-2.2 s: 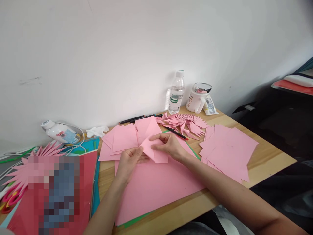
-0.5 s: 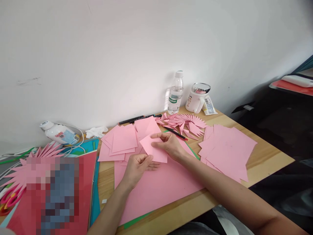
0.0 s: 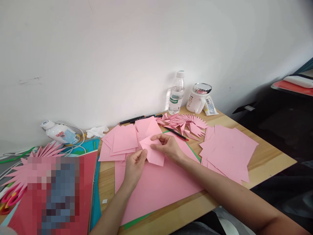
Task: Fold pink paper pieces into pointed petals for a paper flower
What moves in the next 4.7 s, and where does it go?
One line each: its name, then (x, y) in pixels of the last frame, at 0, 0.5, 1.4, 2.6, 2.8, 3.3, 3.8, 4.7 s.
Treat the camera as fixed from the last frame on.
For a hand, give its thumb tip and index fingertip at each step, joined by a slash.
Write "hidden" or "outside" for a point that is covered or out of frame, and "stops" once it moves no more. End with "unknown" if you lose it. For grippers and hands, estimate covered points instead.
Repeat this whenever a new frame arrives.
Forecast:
small folded pink paper square: (153, 150) (155, 166) (153, 166) (156, 159) (155, 160) (142, 140) (144, 142) (145, 145)
left hand: (149, 151)/(145, 162) (151, 155)/(139, 163) (147, 158)/(140, 165) (152, 159)/(153, 164) (153, 155)/(149, 164) (142, 148)/(141, 142) (150, 152)/(152, 146) (150, 152)/(150, 152)
right hand: (151, 147)/(152, 141) (153, 150)/(150, 145) (156, 152)/(150, 147) (153, 146)/(155, 140) (151, 146)/(151, 141) (149, 153)/(148, 152) (149, 148)/(153, 146) (149, 150)/(152, 142)

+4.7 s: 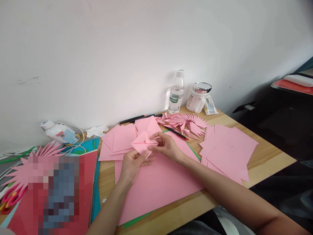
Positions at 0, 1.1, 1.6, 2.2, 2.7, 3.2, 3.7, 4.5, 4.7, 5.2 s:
small folded pink paper square: (145, 144) (144, 145) (144, 147) (144, 148) (142, 149) (139, 147) stops
left hand: (150, 151)/(150, 151) (151, 152)/(153, 151) (150, 151)/(152, 149) (146, 148)/(148, 148) (150, 153)/(148, 149) (146, 150)/(144, 145) stops
right hand: (148, 149)/(152, 142) (151, 145)/(151, 143) (149, 147)/(151, 146) (148, 150)/(151, 147) (148, 152)/(150, 150) (150, 148)/(151, 144) (150, 150)/(153, 144) (148, 153)/(148, 146) (145, 156)/(147, 149) (144, 165)/(142, 151)

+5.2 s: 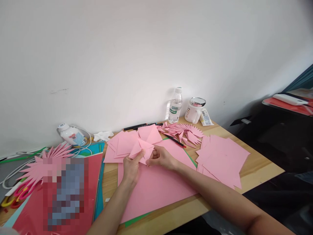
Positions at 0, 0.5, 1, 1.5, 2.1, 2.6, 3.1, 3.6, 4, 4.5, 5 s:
small folded pink paper square: (142, 151) (144, 152) (143, 153) (145, 153) (141, 151) (139, 152) (140, 152) (147, 151) (148, 157) (156, 158) (166, 165)
left hand: (147, 153)/(145, 149) (148, 153)/(146, 153) (147, 152)/(147, 150) (148, 155)/(147, 156) (145, 151)/(144, 151) (144, 152)/(140, 151) (145, 152)/(142, 149) (143, 149)/(145, 146) (146, 152)/(144, 149) (154, 159)/(150, 155) (165, 164)/(156, 156)
right hand: (146, 166)/(144, 154) (148, 166)/(148, 159) (148, 163)/(149, 153) (149, 163)/(149, 157) (151, 155)/(150, 153) (145, 158)/(148, 161) (147, 166)/(146, 164) (151, 148)/(153, 148) (150, 152)/(148, 151) (159, 148)/(152, 148) (177, 177)/(172, 179)

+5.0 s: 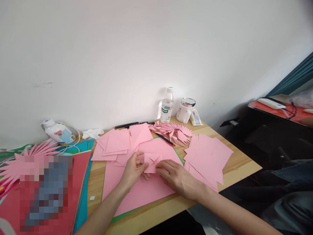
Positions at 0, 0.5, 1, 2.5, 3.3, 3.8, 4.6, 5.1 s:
small folded pink paper square: (153, 163) (154, 166) (154, 169) (151, 165) stops
left hand: (151, 162)/(145, 154) (145, 163)/(148, 162) (149, 170)/(156, 171) (145, 170)/(148, 168) (146, 198)/(153, 182) (145, 200)/(153, 181) (150, 196)/(154, 183) (152, 193)/(155, 179)
right hand: (162, 175)/(158, 177) (164, 177)/(159, 178) (161, 181)/(157, 182) (158, 167)/(156, 170) (156, 169)/(150, 170) (157, 169)/(149, 169) (157, 168)/(149, 169) (157, 167)/(152, 167)

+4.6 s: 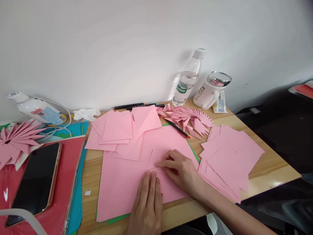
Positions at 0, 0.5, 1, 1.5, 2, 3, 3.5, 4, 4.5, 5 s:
small folded pink paper square: (156, 161) (156, 162) (158, 161) (158, 161) (159, 168) (168, 168) (165, 171) (160, 172) (162, 174) (163, 176)
left hand: (155, 200)/(160, 183) (157, 195)/(161, 178) (160, 189)/(160, 171) (163, 189)/(158, 171) (167, 190)/(160, 171) (164, 198)/(164, 175) (159, 184)/(164, 180) (157, 179)/(164, 175) (154, 178)/(158, 174) (151, 180)/(160, 173)
right hand: (165, 165)/(155, 165) (165, 164)/(158, 163) (166, 162)/(162, 161) (166, 161)/(163, 164) (163, 166)/(165, 169) (170, 152)/(163, 149) (168, 162)/(163, 160) (166, 169)/(159, 172) (171, 176)/(158, 169) (174, 179)/(162, 172)

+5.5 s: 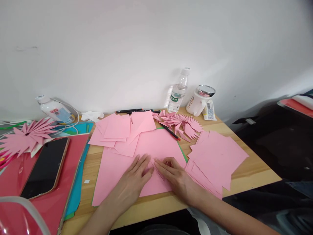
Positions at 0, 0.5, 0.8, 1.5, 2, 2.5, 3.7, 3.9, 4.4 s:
left hand: (138, 176)/(154, 169) (139, 177)/(155, 171) (139, 177)/(155, 170) (143, 177)/(155, 170) (143, 175)/(154, 170) (145, 180)/(155, 170) (145, 176)/(155, 171) stops
right hand: (166, 173)/(154, 161) (168, 177)/(157, 161) (168, 179)/(156, 163) (167, 176)/(154, 163) (162, 165)/(154, 164) (160, 166)/(149, 152) (157, 160)/(152, 160) (156, 162)/(152, 164) (161, 168)/(163, 172)

